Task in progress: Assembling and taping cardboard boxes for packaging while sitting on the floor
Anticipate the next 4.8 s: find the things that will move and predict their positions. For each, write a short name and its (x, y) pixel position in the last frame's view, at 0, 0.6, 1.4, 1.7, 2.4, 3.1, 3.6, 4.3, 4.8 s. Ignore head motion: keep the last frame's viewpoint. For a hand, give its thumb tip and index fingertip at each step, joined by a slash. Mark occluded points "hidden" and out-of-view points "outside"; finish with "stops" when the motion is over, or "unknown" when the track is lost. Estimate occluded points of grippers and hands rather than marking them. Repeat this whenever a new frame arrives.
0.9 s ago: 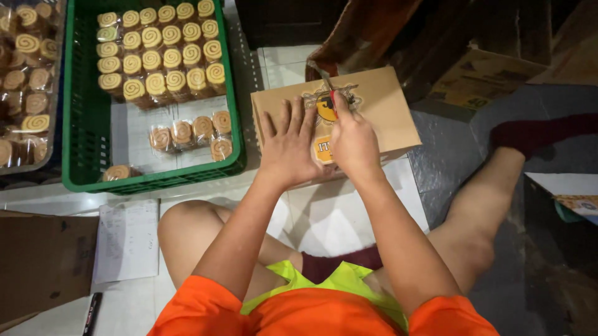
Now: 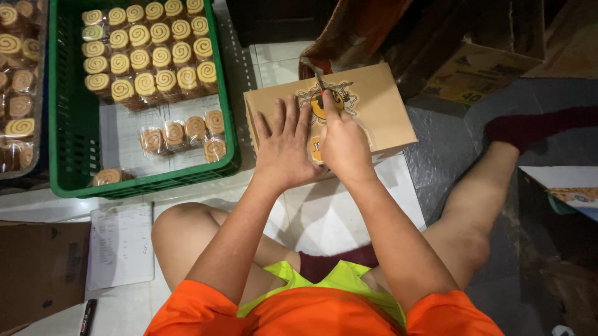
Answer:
brown printed cardboard box: (329, 121) (329, 121) (329, 121) (331, 126) (321, 132) stops
red utility knife: (323, 90) (330, 110) (356, 193) (440, 127) (405, 132) (315, 102) (311, 94) (333, 162) (343, 191)
left hand: (327, 168)/(308, 106) (329, 169)/(304, 108) (327, 166)/(304, 106) (297, 106)/(255, 78) (330, 202)/(303, 144) (320, 193)/(307, 135) (307, 190)/(305, 136) (322, 190)/(303, 138) (325, 193)/(304, 138)
right hand: (329, 125)/(326, 90) (340, 129)/(333, 101) (370, 202)/(358, 180) (433, 146)/(438, 137) (396, 145)/(409, 127) (319, 127)/(318, 92) (319, 116)/(315, 87) (339, 171)/(332, 156) (354, 205)/(344, 184)

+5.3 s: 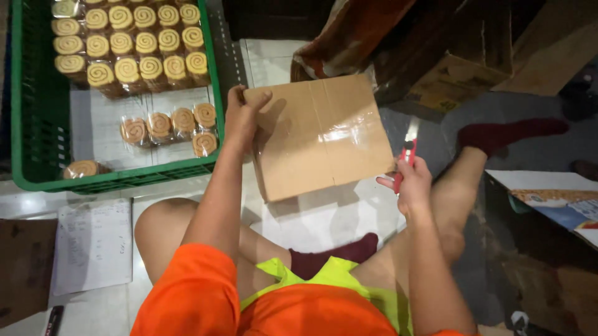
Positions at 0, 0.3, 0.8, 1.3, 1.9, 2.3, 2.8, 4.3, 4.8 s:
brown printed cardboard box: (318, 136) (318, 136) (325, 139) (333, 136) (333, 136) (333, 136) (333, 136) (339, 166) (339, 147)
red utility knife: (406, 159) (387, 165) (412, 134) (342, 118) (342, 117) (336, 108) (357, 171) (456, 112) (474, 297)
left hand: (273, 95)/(242, 86) (296, 155)/(264, 147) (320, 202)/(319, 141) (335, 193)/(322, 130) (329, 191)/(323, 131) (322, 185)/(320, 127) (311, 176)/(318, 125) (322, 127)/(338, 126) (327, 216)/(318, 185)
right hand: (400, 163)/(401, 158) (382, 163)/(383, 161) (400, 144)/(412, 120) (343, 141)/(338, 111) (344, 142)/(340, 111) (341, 124)/(329, 100) (364, 178)/(351, 162) (439, 123)/(448, 109) (462, 297)/(474, 303)

